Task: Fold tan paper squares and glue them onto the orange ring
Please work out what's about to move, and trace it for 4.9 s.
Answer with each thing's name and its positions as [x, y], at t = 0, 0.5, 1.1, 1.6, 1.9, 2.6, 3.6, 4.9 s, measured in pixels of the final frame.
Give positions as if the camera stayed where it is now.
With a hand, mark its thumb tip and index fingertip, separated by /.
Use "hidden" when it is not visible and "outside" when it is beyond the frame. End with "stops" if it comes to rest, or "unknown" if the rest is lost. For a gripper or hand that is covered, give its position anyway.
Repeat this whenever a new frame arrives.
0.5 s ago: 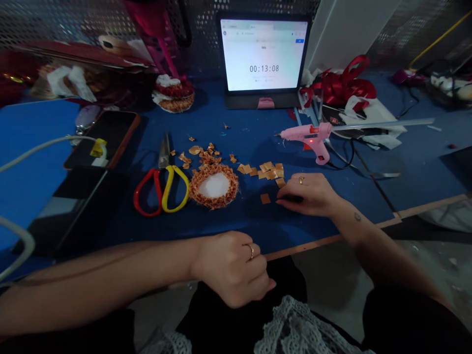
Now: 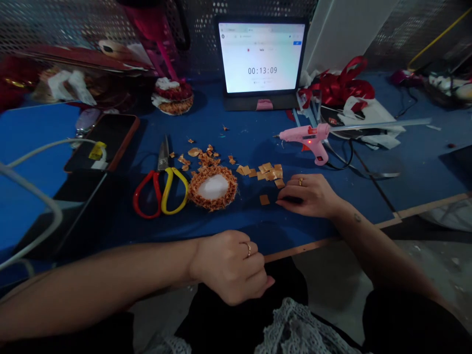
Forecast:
left hand: [273, 280]/[250, 276] [273, 280]/[250, 278] [255, 220]/[257, 214] [255, 217]/[253, 216] [259, 209]/[256, 208] [260, 207]/[263, 204] [260, 210]/[261, 208] [255, 208]/[259, 208]
right hand: [281, 202]/[281, 200] [282, 201]/[282, 198] [276, 204]/[273, 200] [275, 201]/[272, 201] [277, 201]/[274, 200] [279, 206]/[275, 205] [267, 202]/[265, 197] [268, 204]/[267, 206]

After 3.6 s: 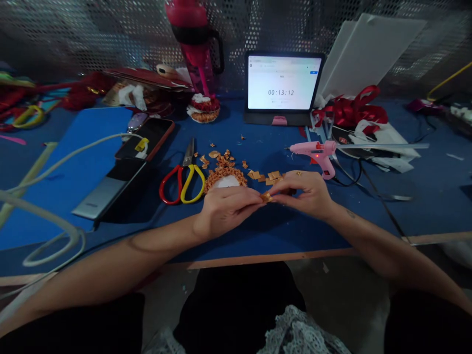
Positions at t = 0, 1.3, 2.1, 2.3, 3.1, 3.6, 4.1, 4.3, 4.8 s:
small tan paper square: [266, 197] [266, 202] [264, 207] stops
left hand: [264, 206]/[265, 204] [261, 205]/[263, 205] [257, 206]/[263, 207] [260, 205]/[265, 201] [256, 208]/[266, 202] [260, 209]/[263, 211] [259, 216]/[257, 222] [260, 217]/[256, 225] [260, 211]/[265, 208]
right hand: [271, 200]/[270, 196] [272, 204]/[271, 206] [269, 211]/[266, 214] [272, 210]/[269, 209] [270, 211]/[266, 212] [270, 210]/[266, 209] [271, 214]/[267, 219] [271, 214]/[267, 220] [271, 211]/[268, 210]

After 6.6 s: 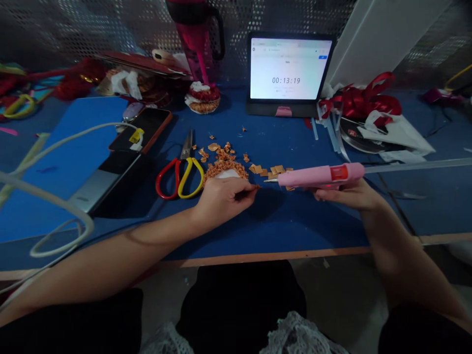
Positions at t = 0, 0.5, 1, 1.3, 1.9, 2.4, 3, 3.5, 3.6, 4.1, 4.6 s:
pink hot glue gun: [324, 177] [315, 182] [315, 182] [316, 182] [318, 181] [326, 147] [312, 169] stops
small tan paper square: [257, 187] [258, 187] [258, 188] [259, 189] [259, 187] [261, 188] [261, 188] [263, 191] [263, 193] [264, 195] [264, 197]
left hand: [257, 190]/[252, 193] [256, 191]/[253, 194] [257, 192]/[256, 192] [256, 192]/[257, 192] [257, 191]/[256, 191] [256, 192]/[260, 192] [256, 193]/[261, 192] [259, 194]/[261, 196] [260, 196]/[261, 196] [259, 200]/[266, 200] [259, 202]/[261, 200]
right hand: [318, 196]/[314, 192] [312, 198]/[306, 195] [312, 200]/[309, 197] [312, 202]/[305, 194] [314, 199]/[315, 197] [317, 160]/[318, 158] [313, 199]/[314, 196] [269, 197]/[267, 193] [270, 196]/[269, 192] [271, 198]/[268, 197] [273, 201]/[267, 201]

